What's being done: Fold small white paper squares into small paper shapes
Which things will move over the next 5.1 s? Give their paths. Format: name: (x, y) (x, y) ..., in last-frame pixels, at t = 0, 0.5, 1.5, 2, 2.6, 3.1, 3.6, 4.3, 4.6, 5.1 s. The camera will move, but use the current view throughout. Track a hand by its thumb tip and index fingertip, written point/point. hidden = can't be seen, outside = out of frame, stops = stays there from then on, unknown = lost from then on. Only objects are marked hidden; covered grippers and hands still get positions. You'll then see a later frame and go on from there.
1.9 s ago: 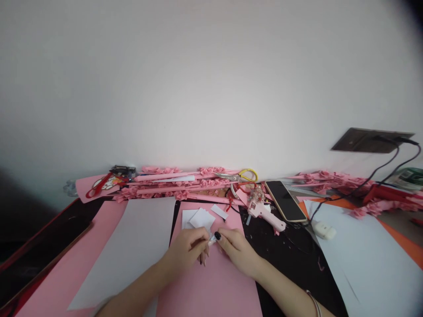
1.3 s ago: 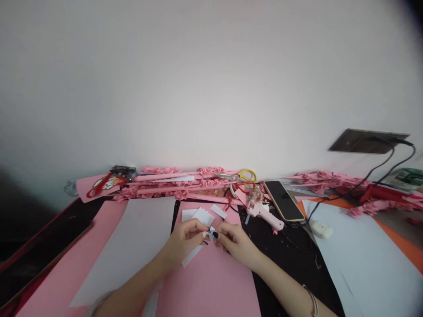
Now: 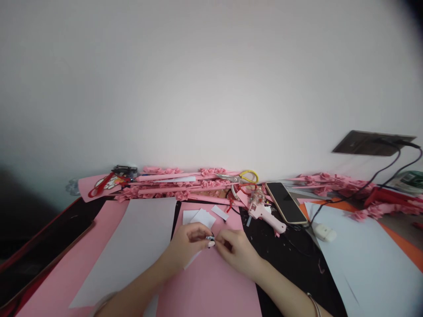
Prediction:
small folded white paper shape: (210, 239) (209, 236) (206, 230) (212, 233) (213, 234) (213, 236) stops
left hand: (212, 244)/(211, 238) (212, 242)/(212, 234) (209, 233)/(208, 228) (212, 233)/(213, 231) (214, 235)/(214, 230) (213, 235)/(218, 231) (211, 232)/(217, 228) (213, 235)/(217, 235) (213, 233)/(218, 234) (213, 233)/(216, 236)
right hand: (218, 242)/(223, 251) (219, 237)/(216, 244) (223, 238)/(218, 236) (221, 239)/(216, 236) stops

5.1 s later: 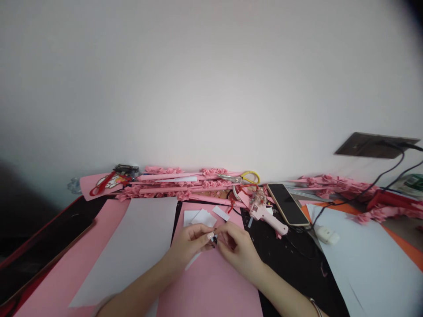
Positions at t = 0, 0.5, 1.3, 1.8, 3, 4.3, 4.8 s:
pink hot glue gun: (265, 213) (265, 213) (265, 213) (265, 213) (265, 213) (261, 209) (269, 199)
left hand: (215, 234)/(217, 237) (213, 232)/(216, 234) (212, 233)/(218, 229) (213, 234)/(219, 228) (216, 240)/(223, 232) (209, 229)/(210, 219) (210, 230)/(211, 225)
right hand: (223, 242)/(215, 237) (221, 241)/(216, 234) (222, 240)/(216, 235) (223, 241)/(217, 233) (222, 241)/(214, 238) (261, 218)/(269, 205) (268, 207)/(272, 201)

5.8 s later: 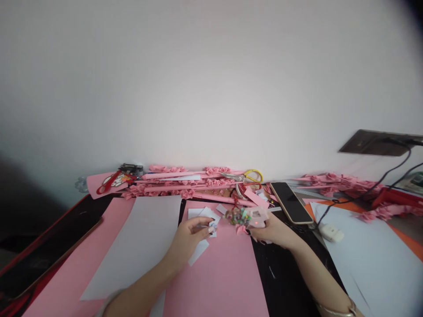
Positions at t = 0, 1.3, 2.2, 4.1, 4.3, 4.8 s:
pink hot glue gun: (250, 217) (243, 225) (243, 225) hidden (246, 220) (261, 201)
right hand: (251, 230)/(247, 224) (248, 236)/(237, 239) (248, 234)/(238, 240) unknown

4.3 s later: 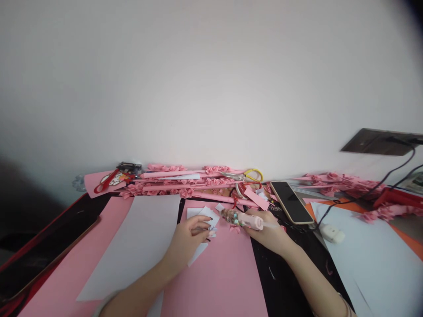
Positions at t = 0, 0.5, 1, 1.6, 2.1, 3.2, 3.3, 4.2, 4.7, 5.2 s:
small folded white paper shape: (211, 231) (211, 230) (212, 231) (217, 236) (218, 238) stops
pink hot glue gun: (246, 220) (261, 200) (261, 207) (267, 209) stops
left hand: (212, 232)/(212, 221) (212, 229)/(210, 222) (215, 231)/(211, 229) (216, 238)/(217, 235) (217, 242)/(219, 240) (215, 240)/(217, 243) stops
right hand: (244, 222)/(247, 227) (268, 211)/(268, 199) (257, 210)/(257, 197) (229, 244)/(221, 236) (228, 244)/(223, 240) (228, 242)/(223, 239) stops

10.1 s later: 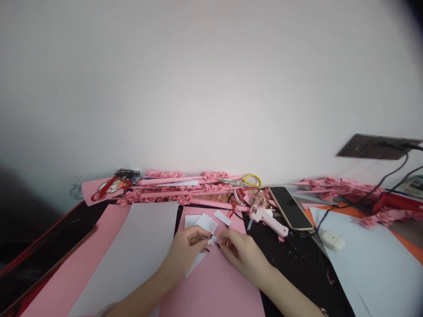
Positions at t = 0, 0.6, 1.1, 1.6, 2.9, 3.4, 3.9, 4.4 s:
left hand: (212, 241)/(213, 240) (214, 242)/(212, 239) (213, 246)/(215, 244) (212, 248)/(215, 245) (213, 241)/(212, 237) (216, 248)/(216, 240) (216, 246)/(214, 245) (217, 251)/(216, 248)

